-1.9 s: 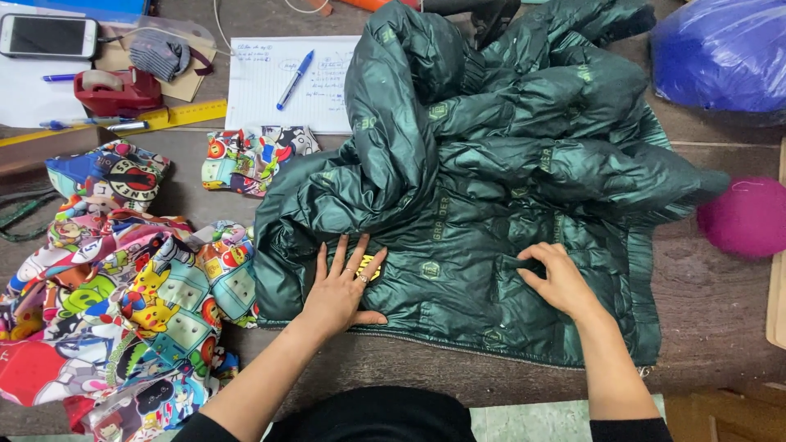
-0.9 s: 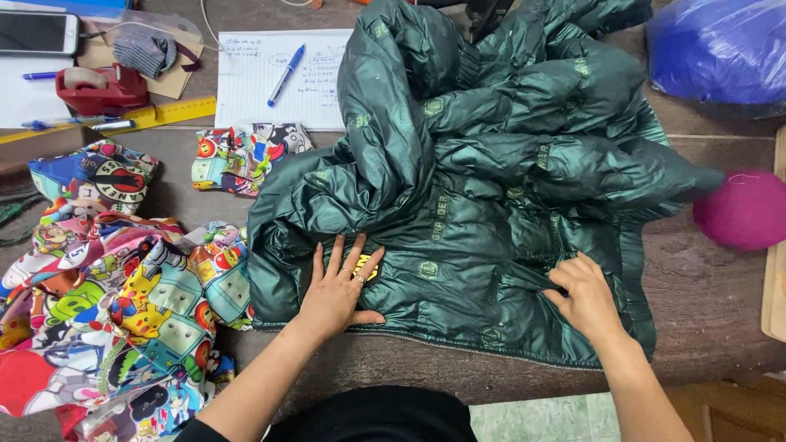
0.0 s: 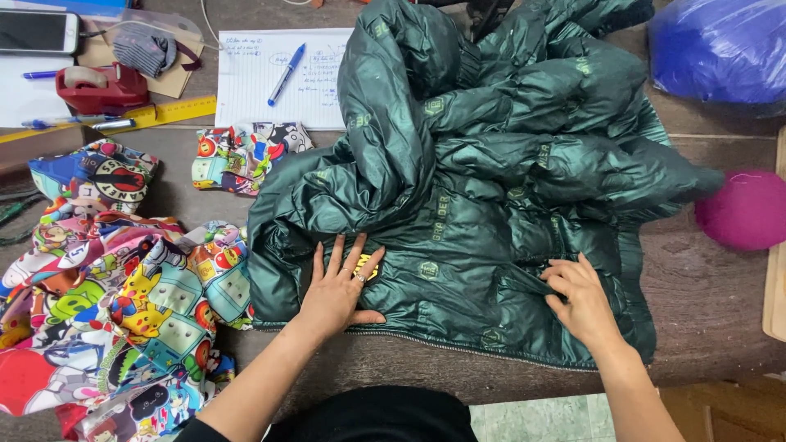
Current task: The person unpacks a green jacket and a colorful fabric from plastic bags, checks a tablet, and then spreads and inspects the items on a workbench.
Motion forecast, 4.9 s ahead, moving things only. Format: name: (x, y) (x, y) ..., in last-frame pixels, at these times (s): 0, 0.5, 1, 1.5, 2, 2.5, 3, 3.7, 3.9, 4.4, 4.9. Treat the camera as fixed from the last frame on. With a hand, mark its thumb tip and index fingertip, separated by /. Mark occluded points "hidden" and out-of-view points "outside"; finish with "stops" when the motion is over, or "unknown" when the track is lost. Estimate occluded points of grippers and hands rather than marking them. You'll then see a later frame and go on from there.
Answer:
green puffer jacket: (469, 182) (469, 181) (470, 183) (483, 186) (493, 199) (509, 209) (505, 211) (500, 210) (501, 209) (503, 210) (494, 206)
left hand: (381, 322)/(383, 250) (381, 323)/(383, 249) (386, 321)/(384, 248) (558, 292)/(550, 315) (551, 329)/(549, 316) (571, 359)/(572, 354) (546, 360)/(531, 363) (533, 358)/(525, 360) (531, 357)/(526, 352) (535, 360)/(528, 362) (535, 359)/(531, 359)
right hand: (547, 295)/(545, 291) (542, 293)/(540, 285) (563, 295)/(562, 269) (579, 301)/(568, 295) (571, 317)/(553, 282) (598, 274)/(614, 284) (596, 274)/(616, 287) (590, 277)/(611, 287) (588, 284)/(608, 290) (592, 292)/(605, 297) (618, 253)/(618, 260)

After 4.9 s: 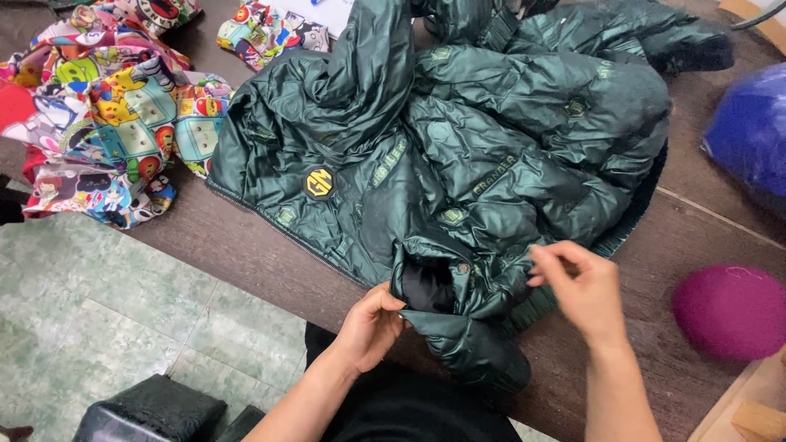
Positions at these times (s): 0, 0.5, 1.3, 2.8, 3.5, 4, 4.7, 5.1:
green puffer jacket: (442, 157) (458, 158) (475, 156) (478, 173) (460, 180) (468, 170) (490, 138) (489, 143)
left hand: (401, 306)/(398, 303) (454, 302)/(463, 315) (451, 137)/(453, 104) (312, 268)/(372, 283) (455, 115)/(453, 102) (442, 163)/(471, 114) (491, 61)/(494, 2) (453, 192)/(475, 149)
right hand: (535, 253)/(532, 261) (572, 270)/(579, 275) (720, 175)/(719, 176) (601, 343)/(610, 343) (679, 181)/(688, 197) (618, 223)/(637, 226) (716, 125)/(768, 111) (621, 213)/(646, 222)

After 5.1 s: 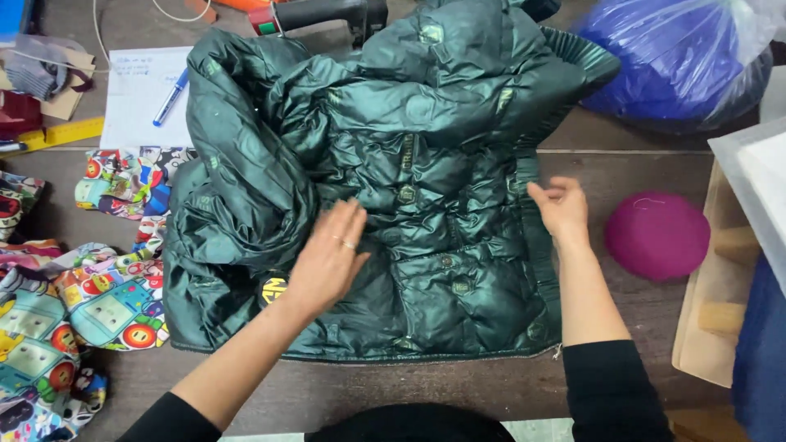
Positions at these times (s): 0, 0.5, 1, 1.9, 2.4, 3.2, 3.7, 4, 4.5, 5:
green puffer jacket: (381, 184) (374, 189) (374, 191) (373, 194) (379, 212) (381, 217) stops
left hand: (365, 255)/(363, 211) (357, 270)/(341, 196) (354, 263)/(342, 214) (313, 348)/(282, 292) (420, 357)/(401, 303) (414, 377)/(380, 304) (415, 377)/(381, 304) (414, 377)/(380, 304) (403, 361)/(378, 306) (483, 394)/(482, 391)
right hand: (528, 186)/(553, 182) (546, 210)/(559, 203) (440, 254)/(448, 216) (486, 314)/(503, 277) (444, 332)/(447, 296) (499, 338)/(506, 297) (591, 324)/(584, 298) (543, 337)/(542, 311) (570, 333)/(569, 321) (561, 361)/(571, 362)

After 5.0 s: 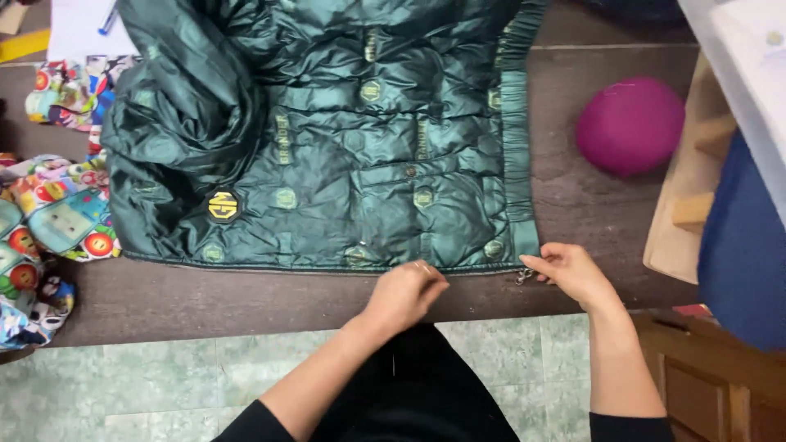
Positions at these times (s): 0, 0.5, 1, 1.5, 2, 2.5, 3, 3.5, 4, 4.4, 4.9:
green puffer jacket: (332, 108) (352, 110) (366, 129) (351, 130) (329, 114) (317, 108) (289, 120) (284, 121) (283, 122) (299, 117) (315, 110)
left hand: (443, 287)/(443, 286) (542, 285)/(526, 286) (533, 271)/(521, 277) (309, 291)/(300, 298) (191, 283)/(190, 297) (128, 278)/(130, 288) (159, 305)/(162, 294) (115, 273)/(130, 274) (126, 266)/(140, 276) (137, 257)/(145, 263) (126, 254)/(136, 264)
right hand: (527, 261)/(538, 263) (533, 254)/(533, 272) (530, 264)/(538, 278) (537, 259)/(543, 273) (539, 251)/(543, 264) (546, 244)/(549, 260) (260, 261)/(269, 254) (140, 284)/(145, 268) (128, 282)/(136, 278) (146, 276)/(161, 296) (406, 275)/(417, 283)

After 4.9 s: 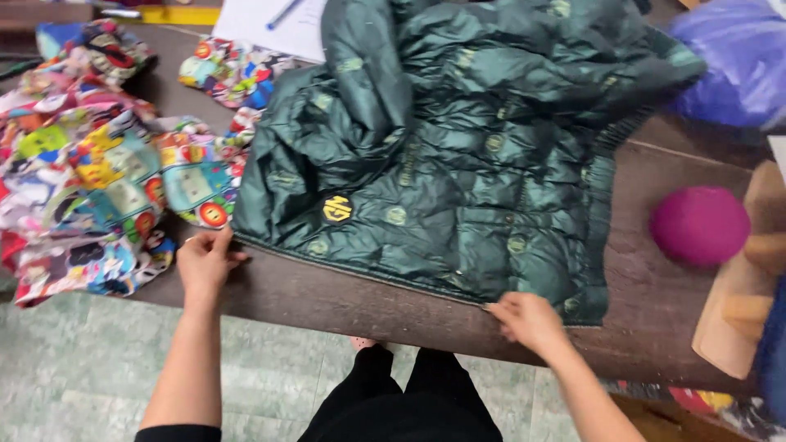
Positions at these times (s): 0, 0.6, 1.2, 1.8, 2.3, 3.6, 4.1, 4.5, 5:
green puffer jacket: (457, 145) (467, 146) (477, 140) (472, 144) (463, 134) (464, 141) (459, 143) (460, 145) (458, 138)
left hand: (229, 227)/(230, 239) (234, 228)/(230, 240) (429, 253)/(427, 209) (410, 237)/(397, 176) (388, 226)/(383, 183) (290, 131)/(293, 115) (304, 116)/(299, 108) (305, 97)/(300, 89) (265, 148)/(261, 133)
right hand: (490, 309)/(495, 319) (617, 328)/(624, 329) (535, 261)/(554, 229) (541, 246)/(562, 215) (539, 243)/(556, 213) (517, 188)/(535, 173) (281, 232)/(274, 191) (285, 234)/(276, 197) (321, 150)/(307, 117)

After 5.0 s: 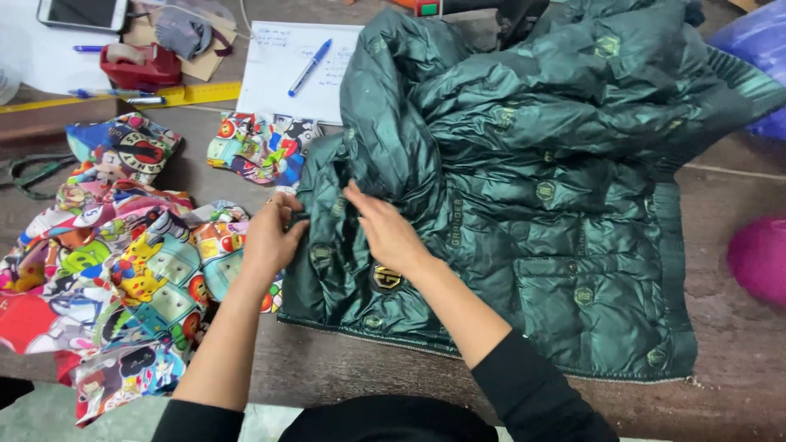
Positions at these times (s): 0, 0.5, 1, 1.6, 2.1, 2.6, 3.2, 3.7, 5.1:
green puffer jacket: (506, 190) (508, 189) (503, 191) (543, 197) stops
large colorful cartoon-print fabric: (129, 270) (129, 270) (129, 270) (74, 299) (284, 238) (315, 237) (315, 233) (299, 229) (370, 292)
left hand: (304, 225)/(298, 211) (267, 229)/(280, 226) (336, 259)/(326, 221) outside (391, 318)/(406, 275) (293, 277)/(285, 238) (314, 275)/(320, 273) (204, 190)/(202, 178) (56, 178)/(45, 147)
right hand: (363, 224)/(345, 192) (380, 220)/(377, 194) (335, 233)/(349, 187) (318, 245)/(311, 234) (487, 203)/(460, 178) (539, 243)/(525, 239) (549, 246)/(547, 246) (559, 213)/(585, 196) (690, 274)/(687, 269)

